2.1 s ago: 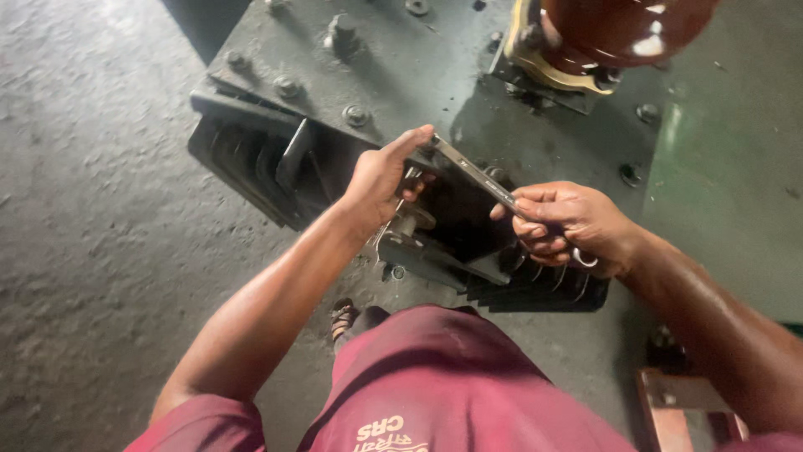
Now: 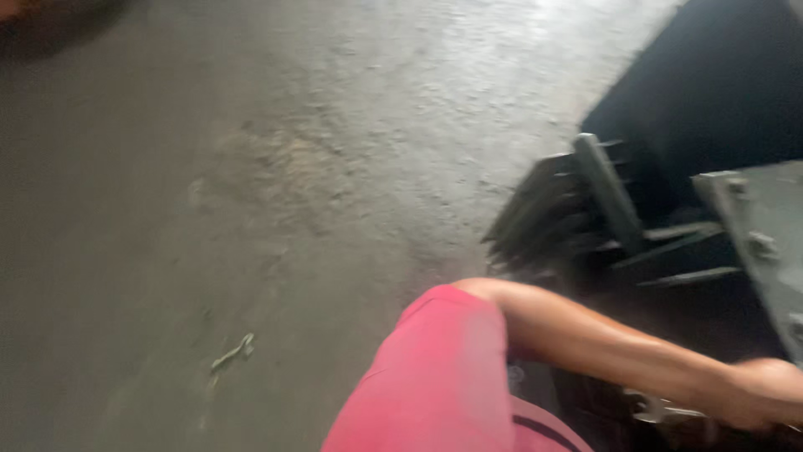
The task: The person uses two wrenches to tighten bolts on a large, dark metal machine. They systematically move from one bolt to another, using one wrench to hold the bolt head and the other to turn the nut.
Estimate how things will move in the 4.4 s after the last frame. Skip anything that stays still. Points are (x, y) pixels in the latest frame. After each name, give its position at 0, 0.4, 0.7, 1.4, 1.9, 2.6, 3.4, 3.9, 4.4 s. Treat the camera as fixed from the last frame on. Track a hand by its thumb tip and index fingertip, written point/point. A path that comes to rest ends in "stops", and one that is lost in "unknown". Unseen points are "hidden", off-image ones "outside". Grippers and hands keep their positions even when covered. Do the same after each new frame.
silver open-end wrench: (671, 411) (681, 433) (692, 411) (677, 390) (673, 380) (671, 404) (658, 386) (634, 383) outside
left hand: outside outside outside outside outside outside/(794, 421) (749, 385)/(742, 407) (686, 394)/(695, 406) outside
right hand: outside/(780, 443) outside outside outside outside outside outside outside outside

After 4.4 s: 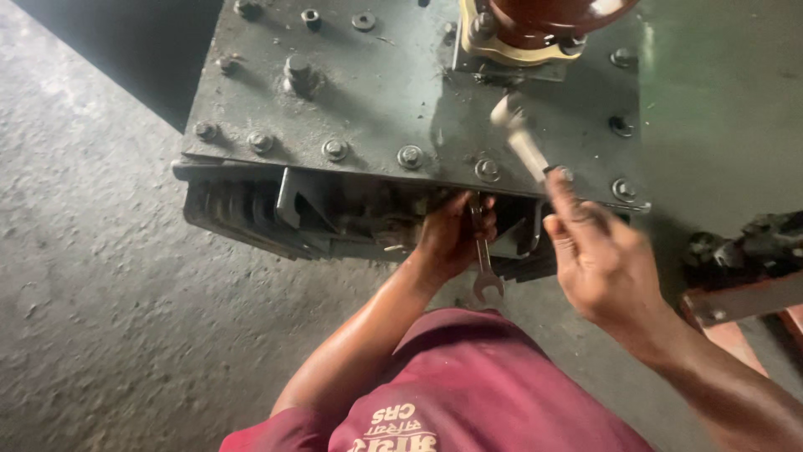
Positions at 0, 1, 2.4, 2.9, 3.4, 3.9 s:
long silver ring wrench: (558, 188) (404, 140) (422, 181) (425, 178) (564, 175) (608, 145)
silver open-end wrench: (482, 245) (482, 244) (481, 244) (488, 241) (461, 275) (482, 246)
left hand: (468, 192)/(482, 196) (458, 176)/(472, 184) (460, 186)/(466, 186) (452, 169)/(468, 174) (463, 226)/(477, 221) (472, 192)/(476, 186)
right hand: (541, 228)/(539, 176) (425, 150)/(423, 134) (409, 176)/(434, 153) (410, 172)/(434, 152) (551, 168)/(556, 183) (585, 150)/(578, 134)

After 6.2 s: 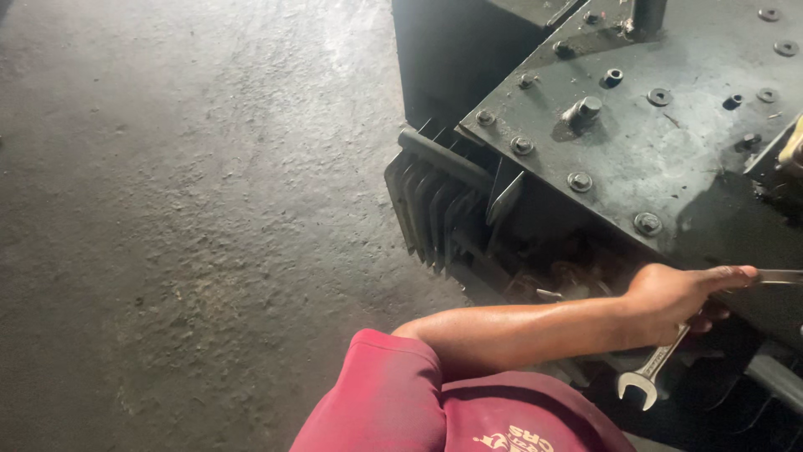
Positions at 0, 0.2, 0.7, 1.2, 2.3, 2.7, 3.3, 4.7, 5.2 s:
long silver ring wrench: hidden hidden (788, 302) (787, 281) (762, 284) (761, 291) (750, 291) (781, 377) outside
silver open-end wrench: (669, 348) (673, 349) (673, 353) (674, 352) (676, 349) (681, 356) (654, 354) stops
left hand: (748, 275)/(742, 291) (746, 278)/(749, 282) (755, 284)/(748, 298) (750, 279)/(752, 292) (708, 256)/(734, 283) (715, 280)/(735, 278) (689, 264)/(720, 286) (742, 277)/(735, 294) (738, 271)/(732, 292)

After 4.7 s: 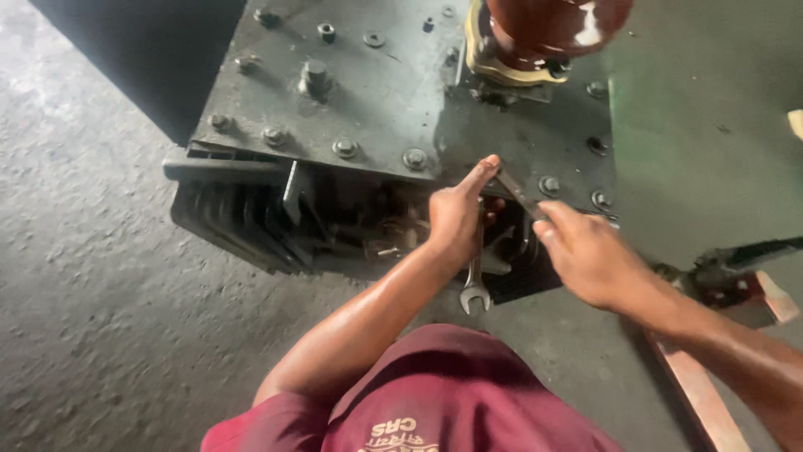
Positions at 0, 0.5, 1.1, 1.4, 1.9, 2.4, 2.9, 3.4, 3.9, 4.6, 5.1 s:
long silver ring wrench: (546, 223) (544, 131) (584, 171) (566, 130) (553, 237) (524, 253) (531, 229) (519, 233) (477, 257) (550, 199) (538, 251)
silver open-end wrench: (477, 254) (478, 251) (482, 252) (480, 250) (486, 255) (472, 256) (450, 256) (447, 267) (451, 264) (457, 261) (470, 266)
left hand: (494, 164)/(498, 179) (491, 160)/(497, 177) (495, 157)/(501, 178) (489, 157)/(500, 172) (500, 159)/(502, 182) (480, 166)/(486, 182) (455, 163)/(456, 184) (446, 167)/(451, 181) (447, 164)/(450, 183) (459, 171)/(465, 186) (476, 171)/(481, 193)
right hand: (542, 233)/(545, 221) (543, 135)/(533, 138) (566, 173)/(560, 174) (553, 139)/(564, 125) (543, 244)/(553, 250) (532, 257)/(508, 263) (526, 242)/(504, 249) (523, 248)/(493, 248) (467, 247)/(462, 260) (578, 189)/(559, 196) (534, 249)/(536, 272)

